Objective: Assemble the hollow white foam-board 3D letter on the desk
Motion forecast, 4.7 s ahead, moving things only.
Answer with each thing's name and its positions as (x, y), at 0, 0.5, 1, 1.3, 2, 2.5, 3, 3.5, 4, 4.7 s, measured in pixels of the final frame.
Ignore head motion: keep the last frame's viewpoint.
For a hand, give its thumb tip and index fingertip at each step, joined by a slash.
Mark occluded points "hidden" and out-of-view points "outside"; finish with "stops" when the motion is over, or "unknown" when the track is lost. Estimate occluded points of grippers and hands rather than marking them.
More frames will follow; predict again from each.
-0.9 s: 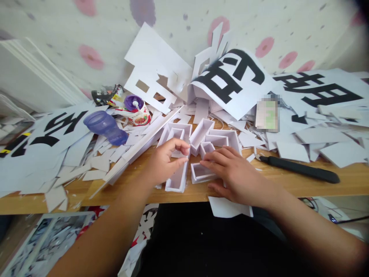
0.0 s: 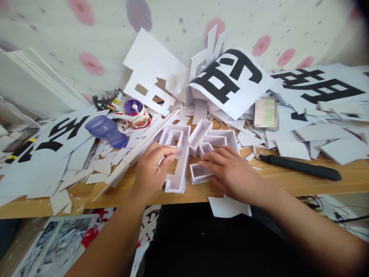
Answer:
left hand: (172, 153)/(178, 152) (175, 156)/(172, 151) (173, 160)/(170, 154) (174, 162)/(173, 155) (174, 165)/(173, 158) (175, 167)/(169, 156) (141, 215)/(151, 199) (187, 182)/(186, 178) (188, 178)/(191, 174) (190, 175)/(193, 173)

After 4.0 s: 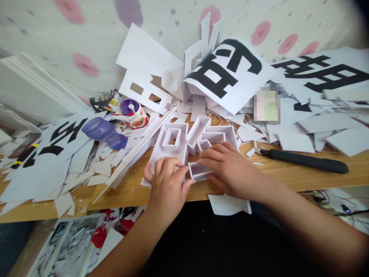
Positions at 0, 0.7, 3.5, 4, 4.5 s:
black utility knife: (304, 161) (304, 161) (283, 149) (262, 146) (265, 148)
right hand: (209, 175)/(197, 166) (210, 176)/(197, 166) (285, 154)/(275, 147) (257, 146)/(257, 141) (241, 163)/(236, 154)

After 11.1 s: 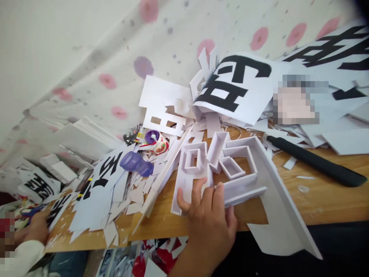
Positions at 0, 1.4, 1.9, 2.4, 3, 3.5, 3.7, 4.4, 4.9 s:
left hand: (228, 202)/(225, 186) (226, 204)/(224, 187) (225, 202)/(224, 187) (228, 202)/(224, 186) (225, 202)/(225, 185) (219, 204)/(226, 184) (220, 203)/(227, 185) (218, 199)/(226, 185) (217, 198)/(225, 185)

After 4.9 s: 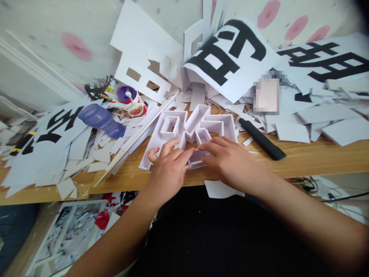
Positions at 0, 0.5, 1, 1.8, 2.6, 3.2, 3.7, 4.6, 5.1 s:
right hand: (208, 159)/(206, 163) (210, 159)/(206, 164) (207, 162)/(198, 159) (200, 169)/(191, 170) (220, 158)/(224, 161) (229, 154)/(225, 152) (228, 157)/(224, 156) (246, 155)/(240, 148) unknown

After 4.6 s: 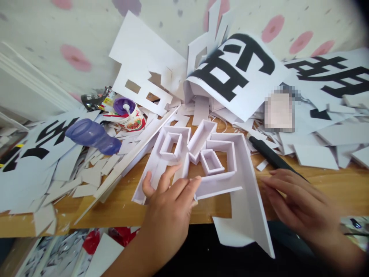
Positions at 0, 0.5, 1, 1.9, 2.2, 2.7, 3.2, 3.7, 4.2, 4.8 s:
left hand: (187, 192)/(202, 181) (190, 189)/(201, 181) (188, 191)/(201, 180) (183, 195)/(202, 182) (188, 195)/(202, 184) (189, 194)/(202, 182) (186, 200)/(200, 182) (189, 200)/(195, 184) (186, 201)/(194, 186) (185, 205)/(191, 203)

